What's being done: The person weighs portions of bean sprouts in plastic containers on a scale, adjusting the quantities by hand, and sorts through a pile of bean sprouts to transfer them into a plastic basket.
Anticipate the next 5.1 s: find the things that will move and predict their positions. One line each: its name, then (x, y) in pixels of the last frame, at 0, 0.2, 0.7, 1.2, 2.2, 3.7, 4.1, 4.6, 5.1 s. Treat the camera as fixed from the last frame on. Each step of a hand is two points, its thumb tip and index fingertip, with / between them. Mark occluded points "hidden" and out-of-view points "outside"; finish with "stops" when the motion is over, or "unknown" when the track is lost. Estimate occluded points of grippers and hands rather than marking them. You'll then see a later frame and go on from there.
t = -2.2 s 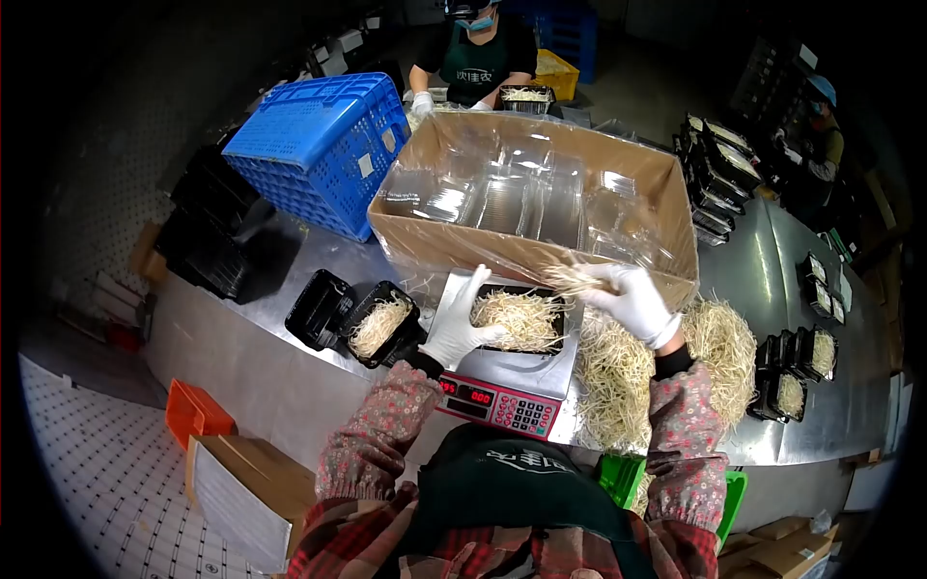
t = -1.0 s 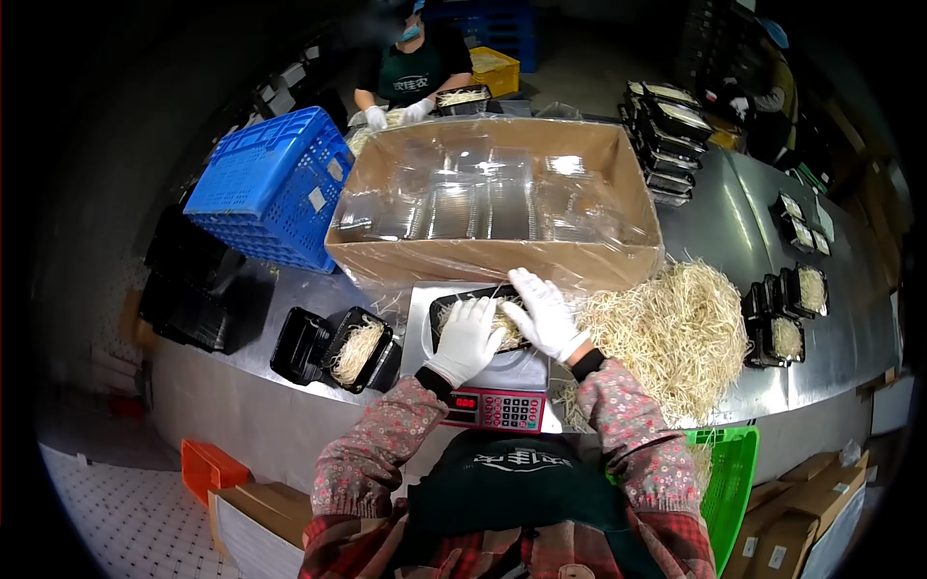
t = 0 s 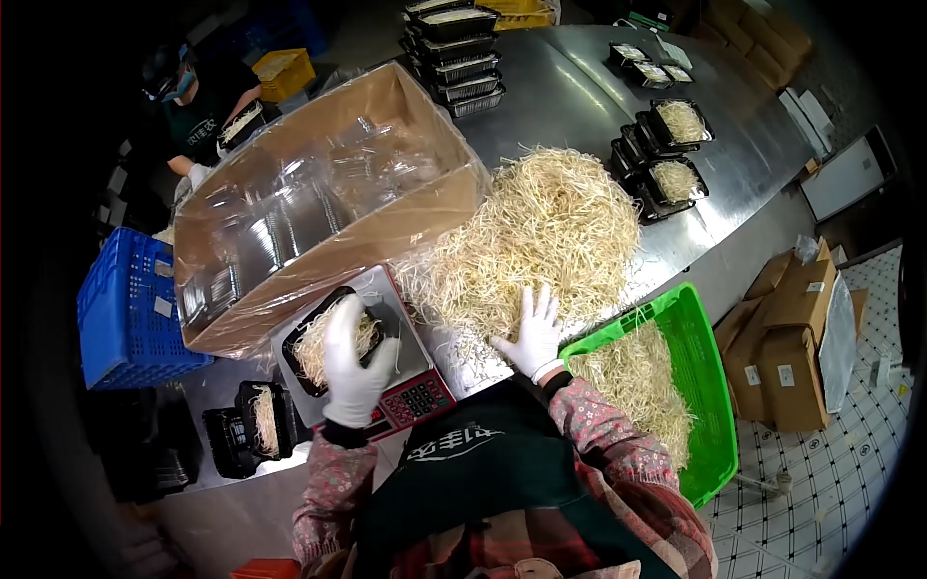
small bunch of bean sprouts: hidden hidden (539, 264) (506, 259) (309, 325) hidden hidden hidden hidden
left hand: (391, 341)/(358, 302) (491, 352)/(498, 300) (477, 309)/(482, 301) (486, 307)/(486, 295) (273, 391)/(264, 376) (286, 362)/(260, 344) (349, 350)/(317, 316) (327, 388)/(271, 355) (328, 342)/(311, 322)
right hand: (496, 341)/(532, 286) (511, 332)/(540, 285) (550, 267)/(540, 249) (504, 299)/(502, 249) (324, 327)/(319, 312) (348, 311)/(319, 259) (364, 318)/(367, 312) (328, 339)/(314, 329) (329, 338)/(321, 312)

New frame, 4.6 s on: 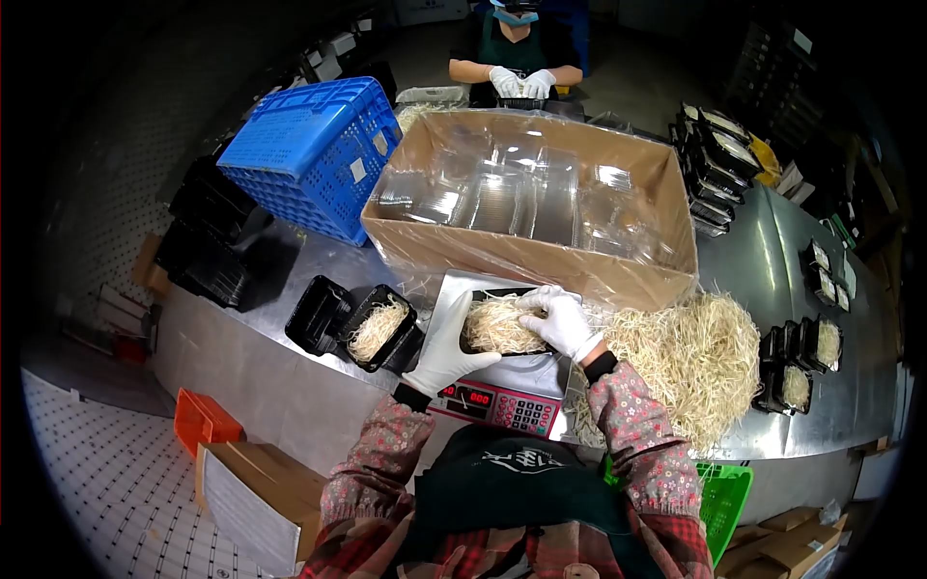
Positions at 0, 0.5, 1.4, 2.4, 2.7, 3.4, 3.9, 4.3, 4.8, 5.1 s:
black plastic tray of bean sprouts: (508, 323) (509, 320) (497, 319) (537, 321) stops
clear plastic lid: hidden hidden hidden (526, 288) (538, 318) (533, 321) (531, 321) (538, 294) (530, 315) (532, 299)
left hand: (494, 355)/(467, 293) (516, 321)/(514, 296) (494, 325)/(490, 297) (467, 267)/(479, 252) (500, 321)/(506, 307) (497, 292)/(503, 292) (497, 290)/(499, 291) (471, 272)/(493, 274) (484, 287)/(481, 273) (468, 283)/(450, 254)
right hand: (525, 320)/(519, 305) (516, 318)/(523, 294) (558, 359)/(570, 326) (573, 350)/(558, 296) (589, 315)/(589, 294) (574, 297)/(573, 303) (573, 298)/(572, 305) (595, 277)/(589, 271) (594, 294)/(585, 275) (601, 298)/(590, 280)

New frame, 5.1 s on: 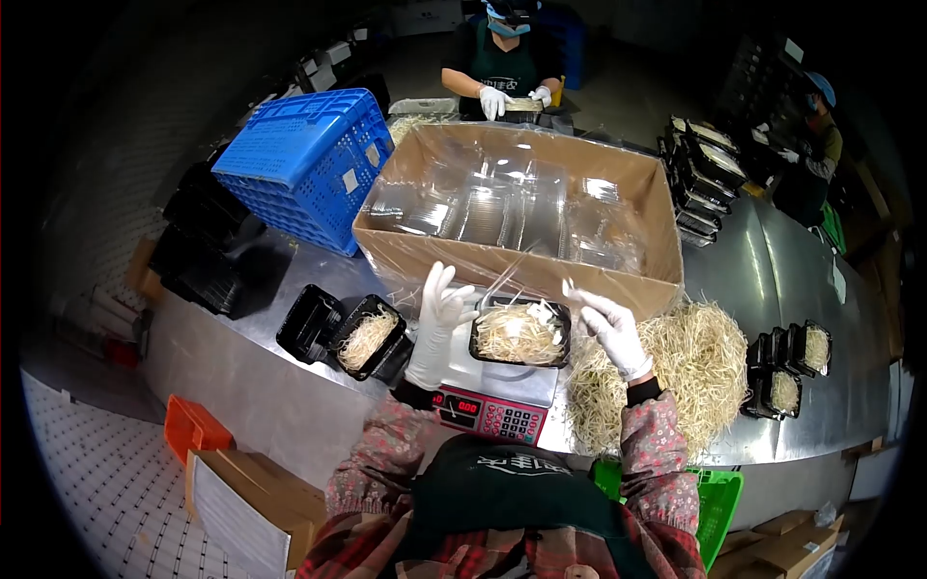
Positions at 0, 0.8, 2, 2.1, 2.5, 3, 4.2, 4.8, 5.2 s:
clear plastic lid: (519, 308) (520, 333) (522, 337) (522, 337) (524, 338) (521, 338) (526, 348) stops
left hand: (456, 292)/(439, 264) (480, 302)/(480, 293) (490, 313)/(487, 310) (490, 313)/(488, 310) (487, 313)/(483, 306) (481, 309)/(482, 311) (485, 328)/(484, 324) (494, 324)/(493, 326) (512, 293)/(495, 311)
right hand: (586, 308)/(575, 290) (561, 306)/(565, 305) (563, 308)/(557, 308) (563, 308)/(557, 308) (564, 308)/(556, 307) (562, 311)/(557, 314) (538, 286)/(554, 305) (544, 296)/(554, 308) (547, 294)/(556, 308)

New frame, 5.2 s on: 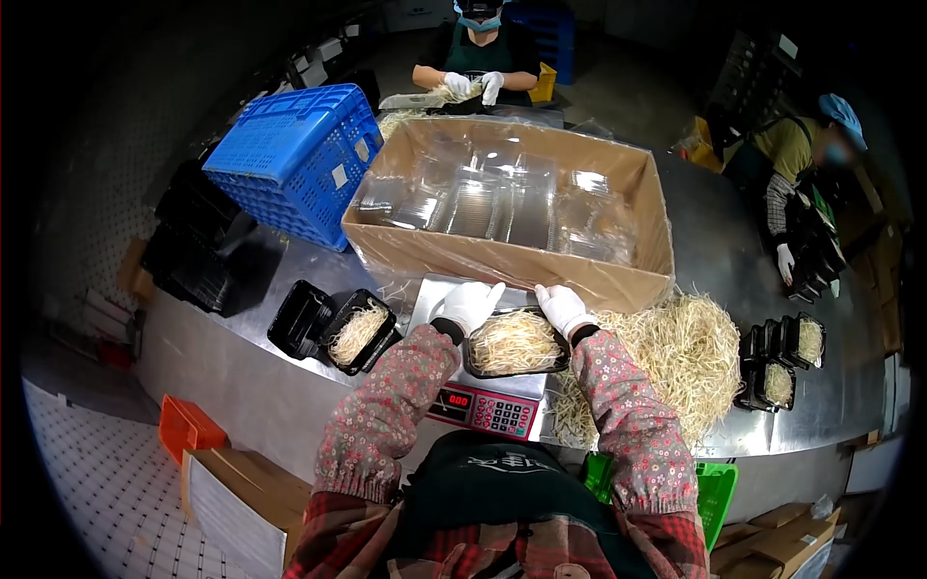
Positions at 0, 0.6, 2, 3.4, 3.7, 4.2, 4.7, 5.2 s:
black plastic tray of bean sprouts: (516, 342) (515, 343) (515, 345) (479, 339) (481, 341) (481, 343) (480, 345) (481, 351)
clear plastic lid: (516, 340) (515, 342) (515, 344) (479, 337) (481, 339) (481, 342) (480, 344) (481, 350)
left hand: (501, 286)/(485, 304) (500, 288)/(485, 308) (475, 323)/(477, 326) (452, 287)/(442, 303) (450, 289)/(444, 306) (453, 293)/(445, 308) (454, 293)/(447, 312) (452, 315)/(442, 325)
right hand: (536, 286)/(545, 300) (534, 289)/(544, 301) (521, 285)/(539, 300) (486, 283)/(499, 298) (485, 285)/(497, 298) (478, 284)/(495, 299) (474, 282)/(492, 301) (480, 286)/(499, 295)

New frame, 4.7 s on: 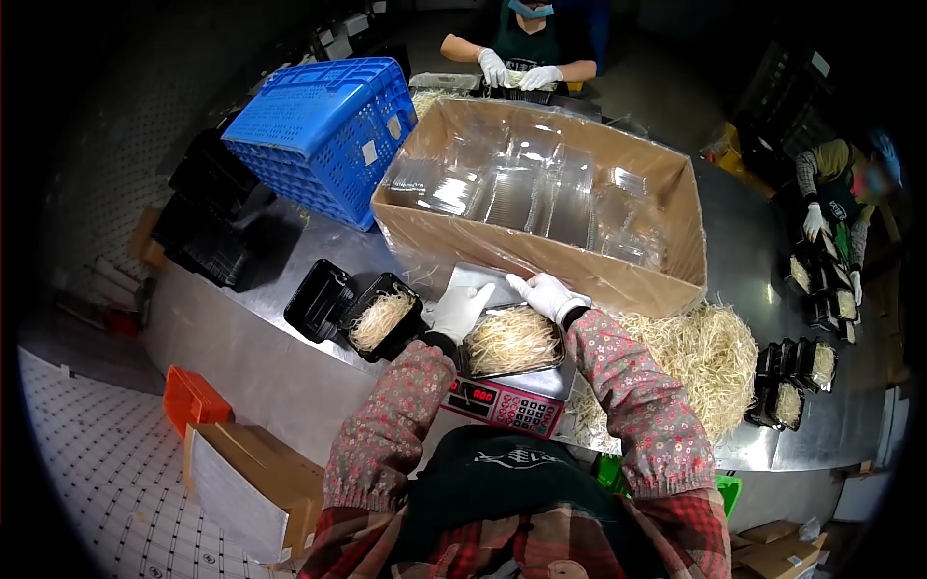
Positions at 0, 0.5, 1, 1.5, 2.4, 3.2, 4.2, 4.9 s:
black plastic tray of bean sprouts: (511, 342) (511, 348) (514, 345) (525, 348) (518, 346) (520, 349) (549, 344) (802, 400)
clear plastic lid: (511, 340) (511, 346) (514, 344) (525, 348) (518, 346) (520, 349) (549, 344) (803, 399)
left hand: (489, 286)/(479, 304) (486, 309)/(473, 317) (478, 312)/(470, 334) (491, 282)/(489, 285) (473, 298)/(471, 294) (493, 373)/(481, 382) (529, 386)/(514, 391) (618, 393)/(619, 392)
right hand: (511, 276)/(526, 296) (515, 280)/(532, 290) (516, 256)/(521, 286) (525, 268)/(537, 282) (564, 255)/(559, 278) (511, 299)/(514, 266) (572, 382)/(578, 379) (793, 414)/(792, 420)

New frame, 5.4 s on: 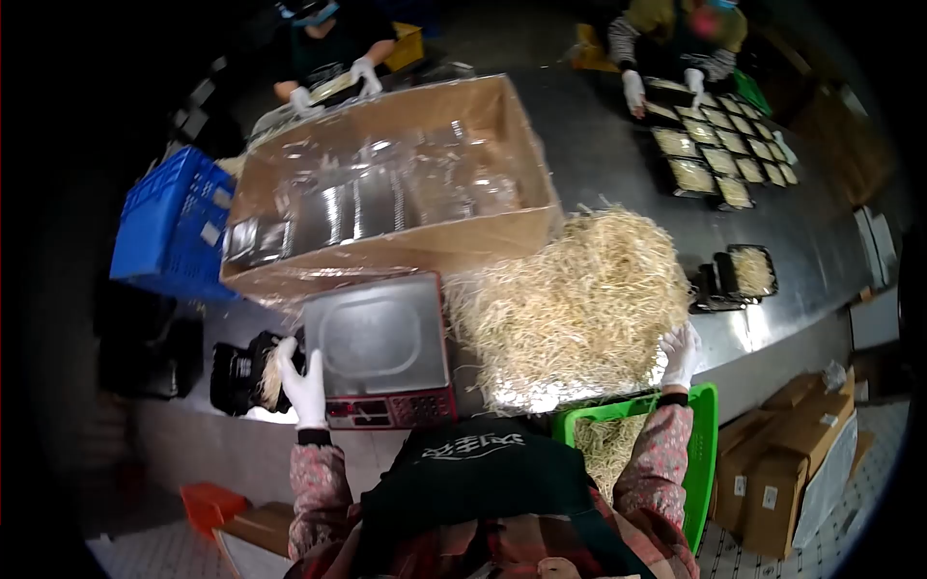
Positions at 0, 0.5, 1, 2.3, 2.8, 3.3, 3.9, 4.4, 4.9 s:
black plastic tray of bean sprouts: (274, 373) (272, 371) (269, 344) (354, 318) stops
left hand: (313, 353)/(289, 340) (265, 384)/(260, 378) (281, 381)/(279, 373) (414, 367)/(418, 356) (467, 377)/(476, 367) (463, 394)/(472, 386) (509, 377)/(537, 316) (501, 337)/(519, 329) (498, 373)/(500, 346)
right hand: (689, 324)/(685, 322) (609, 311)/(604, 304) (591, 305)/(588, 297) (677, 254)/(681, 247) (617, 285)/(617, 275) (603, 350)/(620, 309) (625, 354)/(626, 315) (675, 326)/(682, 307) (608, 352)/(597, 313)

